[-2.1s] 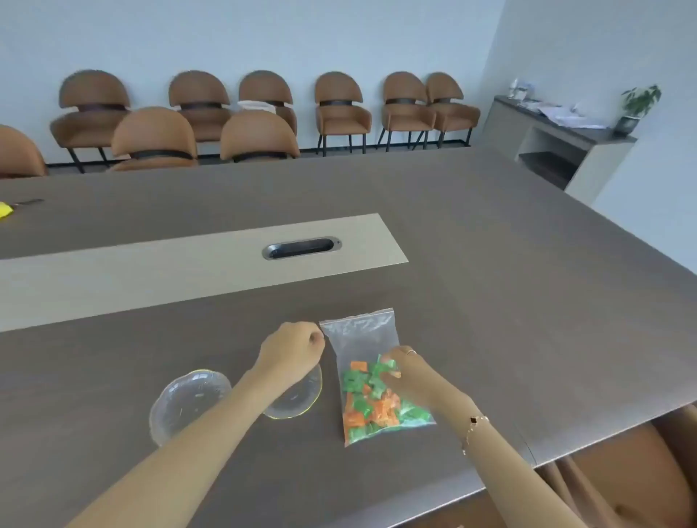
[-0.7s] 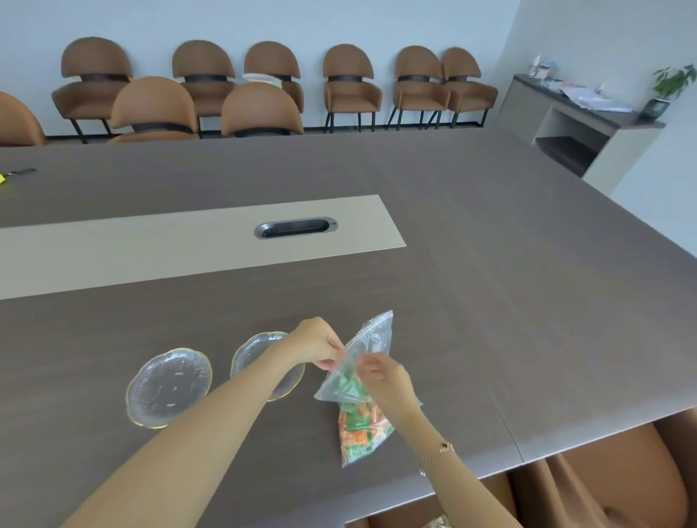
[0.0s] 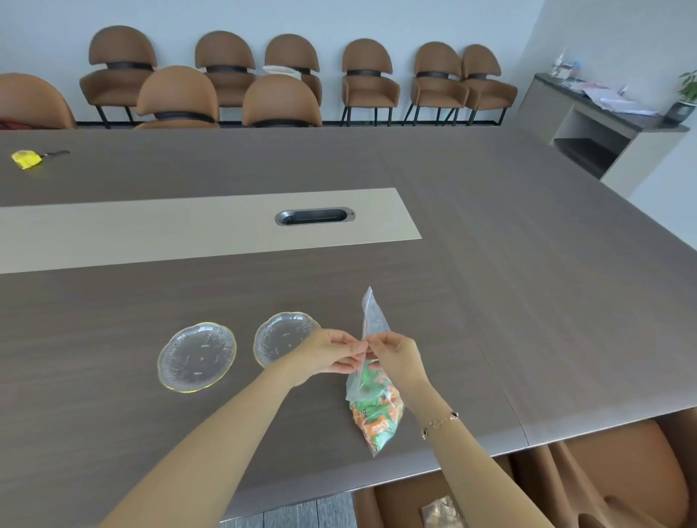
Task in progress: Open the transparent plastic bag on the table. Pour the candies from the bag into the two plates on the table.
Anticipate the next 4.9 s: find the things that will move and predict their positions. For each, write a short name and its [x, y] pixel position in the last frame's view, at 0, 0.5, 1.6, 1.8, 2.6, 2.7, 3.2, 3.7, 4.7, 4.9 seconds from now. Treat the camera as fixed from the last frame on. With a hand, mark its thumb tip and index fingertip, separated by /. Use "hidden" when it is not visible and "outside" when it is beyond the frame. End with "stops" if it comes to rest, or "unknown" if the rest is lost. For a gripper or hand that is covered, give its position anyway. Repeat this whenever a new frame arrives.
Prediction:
transparent plastic zip bag: [375, 381] [369, 382] [359, 350] [355, 341] [306, 369] [303, 370] [295, 367] [294, 360] stops
left hand: [368, 344]/[364, 350] [356, 337]/[352, 353] [328, 322]/[327, 331] [316, 317]/[319, 332] [305, 372]/[313, 380] [291, 371]/[300, 377] [281, 353]/[287, 370] [279, 356]/[284, 365] [277, 345]/[275, 356] [287, 345]/[288, 357]
right hand: [370, 339]/[363, 348] [365, 342]/[359, 352] [336, 370]/[368, 343] [364, 345]/[359, 356] [303, 351]/[308, 364] [293, 349]/[302, 373] [294, 361]/[298, 371] [293, 359]/[299, 364] [290, 347]/[298, 352] [284, 346]/[296, 357]

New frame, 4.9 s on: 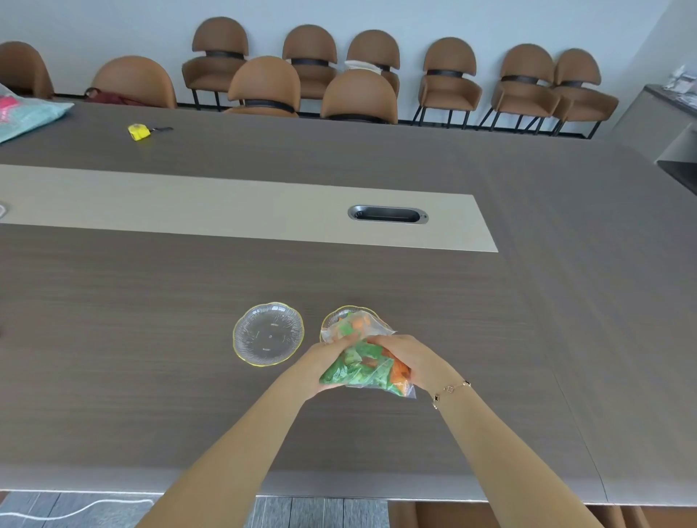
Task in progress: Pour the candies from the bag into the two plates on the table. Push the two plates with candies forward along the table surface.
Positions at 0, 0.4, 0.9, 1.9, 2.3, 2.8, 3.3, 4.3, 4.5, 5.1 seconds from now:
transparent plastic zip bag: [365, 358] [368, 344] [369, 332] [270, 361] [279, 347] [276, 336] [269, 331] [232, 279] [189, 266] [186, 333]
left hand: [365, 340]/[361, 352] [364, 318]/[353, 325] [365, 311]/[358, 317] [246, 338]/[254, 345] [255, 329]/[264, 329] [234, 332]/[246, 324] [219, 314]/[221, 322] [154, 234]/[167, 246] [109, 253]/[122, 243] [141, 378]/[141, 331]
right hand: [361, 340]/[368, 354] [366, 321]/[377, 328] [369, 315]/[372, 323] [265, 345]/[267, 351] [282, 330]/[280, 330] [279, 327]/[278, 324] [294, 315]/[289, 312] [260, 236]/[251, 240] [211, 248]/[198, 246] [187, 371]/[189, 341]

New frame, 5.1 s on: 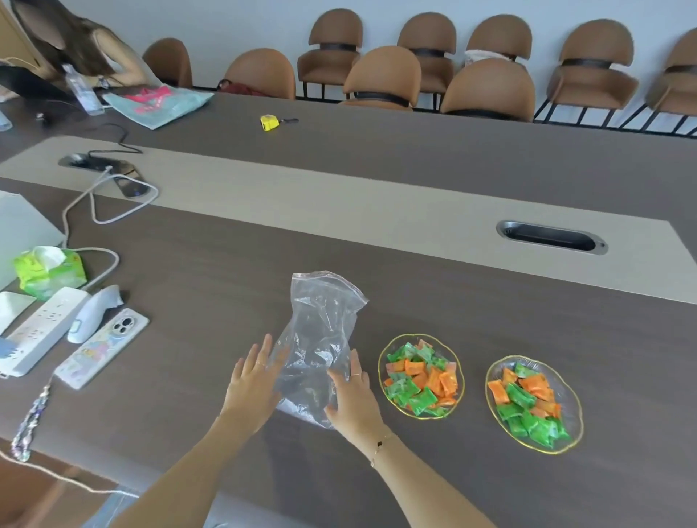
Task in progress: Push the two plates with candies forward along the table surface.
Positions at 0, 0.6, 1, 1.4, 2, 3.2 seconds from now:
gold-rimmed glass plate: [534, 404] [534, 404] [534, 404] [535, 403] [532, 287] [505, 232]
gold-rimmed glass plate: [420, 377] [420, 377] [420, 377] [428, 375] [440, 256] [429, 212]
left hand: [280, 401]/[283, 346] [308, 365]/[312, 331] [368, 387]/[357, 379] [389, 392]/[390, 396] [408, 277]/[412, 285] [407, 236]/[408, 237]
right hand: [329, 404]/[330, 366] [381, 365]/[379, 344] [589, 437]/[588, 431] [580, 432]/[568, 432] [568, 315]/[555, 315] [523, 254]/[524, 254]

